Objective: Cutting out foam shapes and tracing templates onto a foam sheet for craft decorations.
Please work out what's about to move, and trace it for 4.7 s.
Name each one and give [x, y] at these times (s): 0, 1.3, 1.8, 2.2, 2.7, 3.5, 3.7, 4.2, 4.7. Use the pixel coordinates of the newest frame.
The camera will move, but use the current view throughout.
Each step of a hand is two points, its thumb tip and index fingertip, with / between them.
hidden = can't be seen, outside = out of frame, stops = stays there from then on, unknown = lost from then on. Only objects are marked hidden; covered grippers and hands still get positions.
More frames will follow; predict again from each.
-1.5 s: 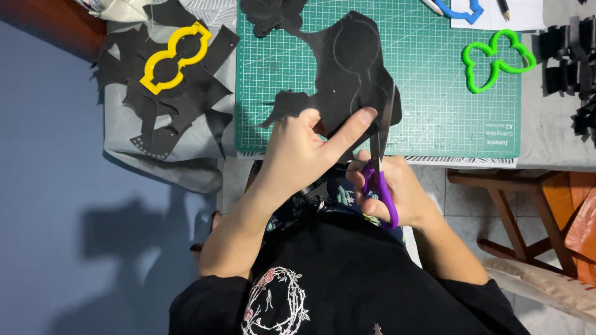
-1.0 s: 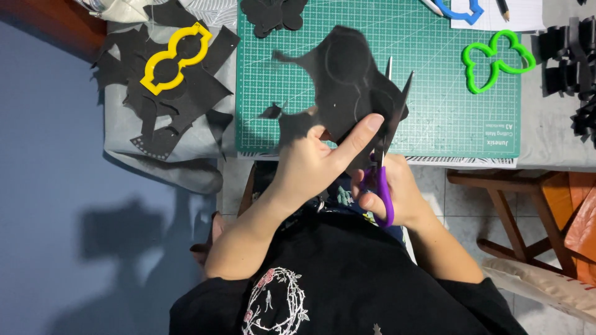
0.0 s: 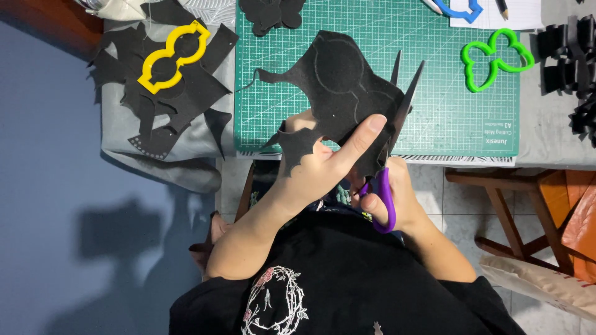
purple-handled scissors: [382, 160] [393, 161] [396, 161] [398, 162] [399, 166] [401, 163] [402, 165] [406, 167] [410, 168]
black foam piece with traced outline: [345, 95] [355, 98] [364, 90] [365, 90] [367, 90] [370, 96] [369, 98] [375, 107] [373, 110]
left hand: [378, 122]/[364, 137] [378, 132]/[334, 156] [375, 137]/[313, 166] [374, 138]/[314, 170] [372, 139]/[318, 160] [372, 138]/[305, 171] [372, 137]/[298, 166] [375, 147]/[305, 170] [376, 147]/[332, 159]
right hand: [364, 204]/[361, 197] [377, 210]/[371, 194] [380, 215]/[377, 195] [381, 213]/[383, 198] [380, 222]/[390, 207] [386, 223]/[392, 204] [386, 227]/[398, 205] [398, 229]/[400, 203] [402, 229]/[418, 205]

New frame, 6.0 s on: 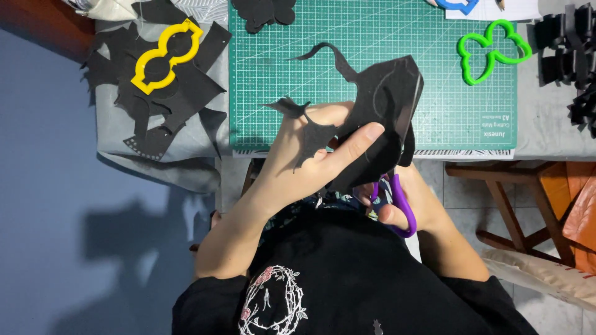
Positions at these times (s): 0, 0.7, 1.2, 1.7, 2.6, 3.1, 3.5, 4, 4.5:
purple-handled scissors: [396, 172] [393, 173] [392, 173] [386, 167] [391, 165] [387, 159] [389, 159] [397, 163] [394, 161]
black foam piece with traced outline: [377, 112] [378, 115] [376, 115] [376, 128] [383, 133] [379, 135] [379, 135] [382, 138] [376, 137]
left hand: [375, 132]/[351, 150] [376, 139]/[338, 161] [375, 138]/[347, 157] [374, 117]/[373, 111] [379, 123]/[377, 124] [373, 124]/[368, 135] [372, 124]/[368, 132] [375, 128]/[372, 126] [371, 128]/[365, 133]
right hand: [383, 216]/[366, 192] [367, 211]/[362, 187] [363, 205]/[364, 194] [358, 206]/[365, 194] [367, 201]/[350, 185] [359, 199]/[346, 169] [362, 200]/[351, 181] [376, 206]/[356, 180] [377, 208]/[369, 196]

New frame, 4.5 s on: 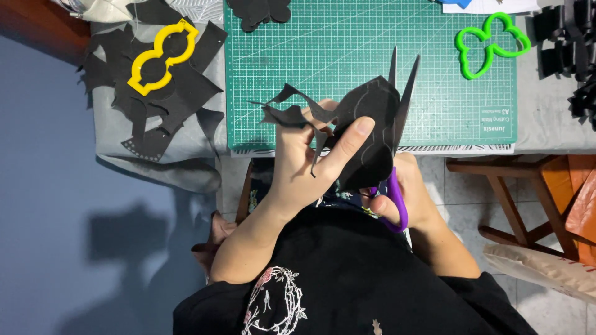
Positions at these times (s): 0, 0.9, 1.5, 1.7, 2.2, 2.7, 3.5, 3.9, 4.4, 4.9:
black foam piece with traced outline: [372, 135] [368, 138] [365, 110] [366, 116] [363, 117] [353, 136] [358, 146] [367, 142] [378, 146] [378, 143]
left hand: [367, 125]/[361, 131] [372, 125]/[359, 133] [371, 121]/[359, 129] [377, 124]/[372, 121] [369, 126]/[367, 121] [363, 124]/[360, 123] [368, 128]/[359, 131] [372, 123]/[367, 119] [383, 126]/[379, 120] [381, 122]/[376, 116]
right hand: [376, 206]/[368, 194] [378, 206]/[373, 191] [374, 210]/[379, 196] [383, 212]/[377, 188] [380, 212]/[385, 196] [379, 226]/[388, 202] [379, 224]/[391, 200] [380, 217]/[386, 197] [369, 201]/[358, 187] [364, 194]/[366, 191]

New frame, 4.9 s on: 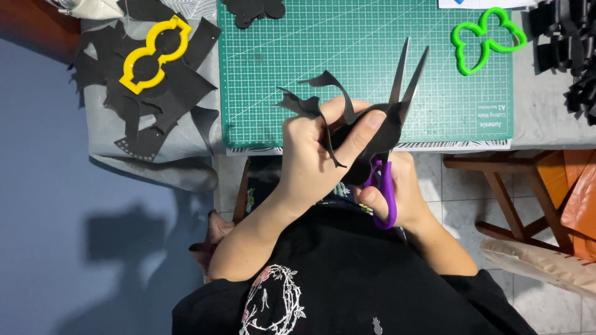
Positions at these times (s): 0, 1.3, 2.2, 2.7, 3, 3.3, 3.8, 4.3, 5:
purple-handled scissors: [387, 154] [405, 158] [392, 113] [434, 98] [433, 96] [389, 179] [373, 154] [376, 156] [381, 160]
black foam piece with traced outline: [374, 141] [347, 139] [335, 137] [355, 89] [353, 86] [334, 69] [355, 76] [359, 79] [367, 79]
left hand: [377, 120]/[372, 113] [357, 123]/[350, 118] [354, 158]/[354, 88] [348, 133]/[345, 108] [352, 115]/[349, 119] [335, 94]/[338, 95] [348, 111]/[351, 113] [354, 124]/[351, 123] [360, 128]/[351, 122]
right hand: [361, 193]/[363, 190] [395, 210]/[416, 191] [358, 149]/[384, 143] [378, 108]/[404, 120] [377, 109]/[401, 120] [385, 228]/[383, 202] [362, 205]/[365, 183] [361, 206]/[371, 188] [362, 210]/[377, 193]

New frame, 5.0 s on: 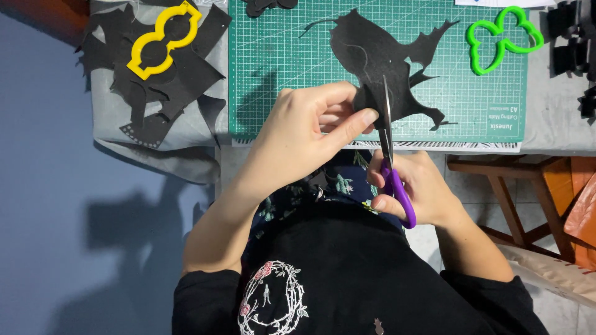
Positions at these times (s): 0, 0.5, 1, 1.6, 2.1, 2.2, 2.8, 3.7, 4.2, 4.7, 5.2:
purple-handled scissors: [388, 156] [390, 150] [391, 150] [392, 152] [395, 155] [396, 156] [395, 153] [399, 154] [404, 152] stops
black foam piece with traced outline: [380, 71] [382, 59] [370, 58] [366, 57] [373, 57] [375, 57] [384, 60] [396, 66] [408, 68] [413, 73] [415, 82]
left hand: [370, 122]/[361, 115] [379, 116]/[367, 60] [383, 122]/[366, 93] [379, 124]/[364, 90] [376, 127]/[360, 62] [376, 128]/[361, 62] [378, 128]/[363, 59] [378, 123]/[375, 48] [379, 122]/[388, 36] [378, 128]/[394, 47] [380, 130]/[395, 51]
right hand: [366, 206]/[382, 190] [367, 201]/[376, 188] [370, 203]/[365, 180] [372, 202]/[372, 186] [375, 208]/[381, 196] [376, 210]/[383, 197] [382, 207]/[380, 189] [382, 208]/[389, 195] [387, 206]/[392, 191] [390, 212]/[407, 196] [402, 217]/[403, 190]

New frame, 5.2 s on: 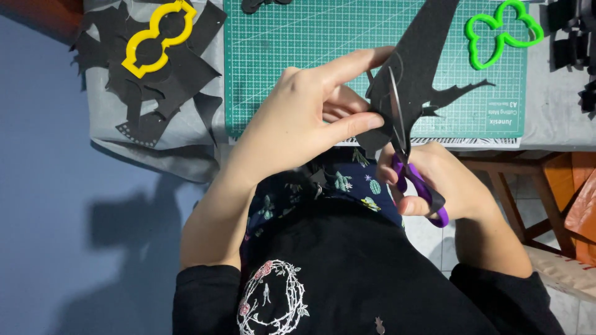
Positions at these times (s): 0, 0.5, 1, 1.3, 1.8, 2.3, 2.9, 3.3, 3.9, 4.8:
purple-handled scissors: [403, 152] [406, 152] [415, 150] [409, 147] [410, 146] [410, 147] [410, 147] [394, 150] [371, 154] [370, 155]
black foam piece with traced outline: [410, 78] [409, 78] [417, 79] [420, 83] [414, 94] [411, 99] [402, 102] [385, 74] [375, 94] [378, 87]
left hand: [375, 127]/[389, 47] [372, 129]/[390, 48] [380, 126]/[387, 43] [384, 119]/[383, 113] [379, 122]/[381, 113] [377, 122]/[378, 113] [378, 121]/[378, 114] [363, 110]/[362, 99] [360, 133]/[355, 126] [364, 133]/[356, 119]
right hand: [397, 215]/[400, 188] [398, 214]/[416, 191] [399, 214]/[416, 191] [389, 211]/[405, 187] [399, 212]/[409, 183] [407, 212]/[422, 184] [404, 209]/[422, 185] [391, 205]/[391, 191] [360, 207]/[366, 193] [345, 203]/[357, 190]

